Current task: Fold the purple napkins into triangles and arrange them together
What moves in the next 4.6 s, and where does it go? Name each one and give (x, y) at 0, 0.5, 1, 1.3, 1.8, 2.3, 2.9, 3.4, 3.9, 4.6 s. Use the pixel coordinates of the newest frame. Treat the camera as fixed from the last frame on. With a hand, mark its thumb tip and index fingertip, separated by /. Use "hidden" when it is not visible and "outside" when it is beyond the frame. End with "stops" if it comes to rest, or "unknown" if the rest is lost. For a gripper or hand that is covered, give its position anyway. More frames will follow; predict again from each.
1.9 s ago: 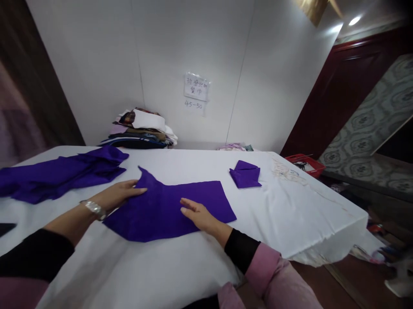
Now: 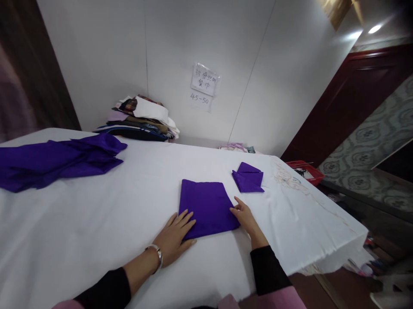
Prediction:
right hand: (231, 209)/(234, 196) (223, 210)/(221, 198) (175, 212)/(171, 199) (174, 196)/(173, 185) (202, 214)/(197, 206) (241, 225)/(236, 219) (239, 227)/(231, 224) (218, 219)/(212, 211) (174, 208)/(172, 194) (184, 201)/(185, 186)

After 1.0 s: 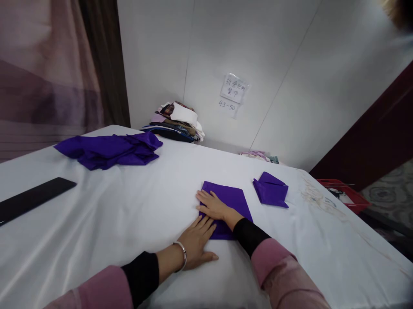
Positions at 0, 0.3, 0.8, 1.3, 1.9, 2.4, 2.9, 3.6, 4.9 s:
left hand: (219, 259)/(218, 226) (220, 260)/(218, 226) (215, 244)/(218, 224) (212, 233)/(211, 235) (206, 233)/(205, 238) (217, 236)/(220, 224) (224, 250)/(223, 223) unknown
right hand: (198, 208)/(194, 195) (197, 193)/(197, 182) (222, 215)/(219, 207) (261, 236)/(255, 229) (258, 238)/(249, 233) (237, 224)/(232, 215) (197, 204)/(196, 191) (206, 199)/(207, 186) (235, 221)/(240, 207)

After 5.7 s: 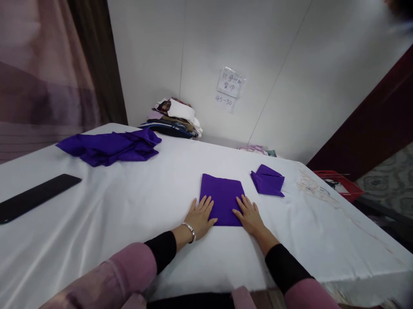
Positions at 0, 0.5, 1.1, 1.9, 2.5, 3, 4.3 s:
purple cloth napkin: (223, 198) (223, 199) (224, 197) (218, 200) (225, 199) (218, 199) (202, 206)
left hand: (215, 218)/(214, 202) (222, 225)/(223, 207) (222, 229)/(224, 207) (223, 229)/(223, 208) (219, 228)/(222, 210) (194, 199)/(195, 205) (190, 210)/(195, 200)
right hand: (234, 210)/(237, 198) (234, 211)/(236, 198) (191, 198)/(191, 182) (192, 170)/(195, 163) (231, 183)/(230, 177) (234, 190)/(234, 189) (176, 193)/(177, 180)

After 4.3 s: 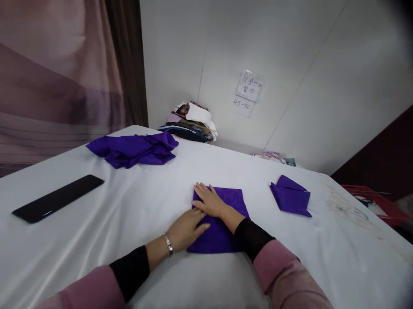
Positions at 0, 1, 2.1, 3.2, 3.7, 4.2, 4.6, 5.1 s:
purple cloth napkin: (219, 220) (221, 216) (221, 209) (203, 215) stops
left hand: (208, 224)/(212, 213) (205, 197)/(203, 187) (205, 224)/(215, 221) (174, 241)/(181, 222) (172, 239)/(178, 224) (168, 245)/(168, 244) (163, 243)/(165, 248) (166, 246)/(166, 246)
right hand: (193, 202)/(194, 187) (247, 199)/(250, 192) (250, 249)/(243, 225) (214, 198)/(212, 196) (211, 197)/(211, 188) stops

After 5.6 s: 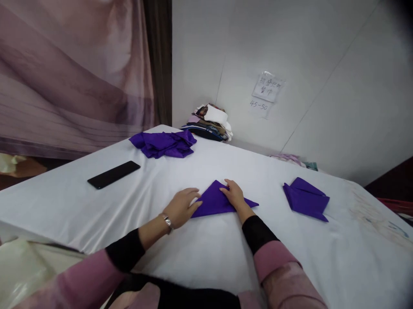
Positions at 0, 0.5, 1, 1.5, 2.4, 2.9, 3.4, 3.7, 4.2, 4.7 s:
purple cloth napkin: (216, 200) (224, 200) (226, 197) (227, 197) (223, 200) (213, 201) (218, 200) (215, 201) stops
left hand: (201, 202)/(203, 199) (223, 196)/(222, 186) (223, 197)/(221, 186) (224, 197)/(221, 186) (222, 198)/(223, 186) (205, 190)/(205, 181) (232, 220)/(225, 198) (213, 225)/(206, 202) (180, 221)/(181, 217) (181, 218)/(185, 222)
right hand: (221, 188)/(223, 180) (225, 186)/(224, 178) (239, 186)/(240, 181) (240, 180)/(239, 177) (220, 195)/(220, 182) (215, 198)/(217, 185) stops

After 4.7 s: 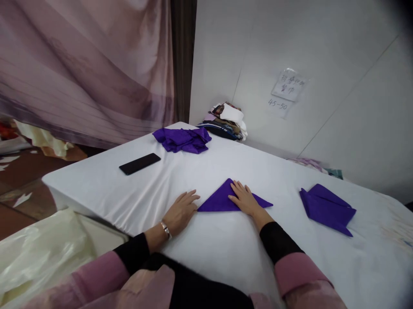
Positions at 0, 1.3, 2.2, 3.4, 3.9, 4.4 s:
purple cloth napkin: (226, 198) (229, 198) (232, 194) (226, 201) (230, 203) (238, 197)
left hand: (194, 208)/(198, 212) (221, 222)/(220, 201) (236, 206)/(231, 189) (218, 190)/(227, 192) (211, 193)/(221, 199) (221, 191)/(216, 194)

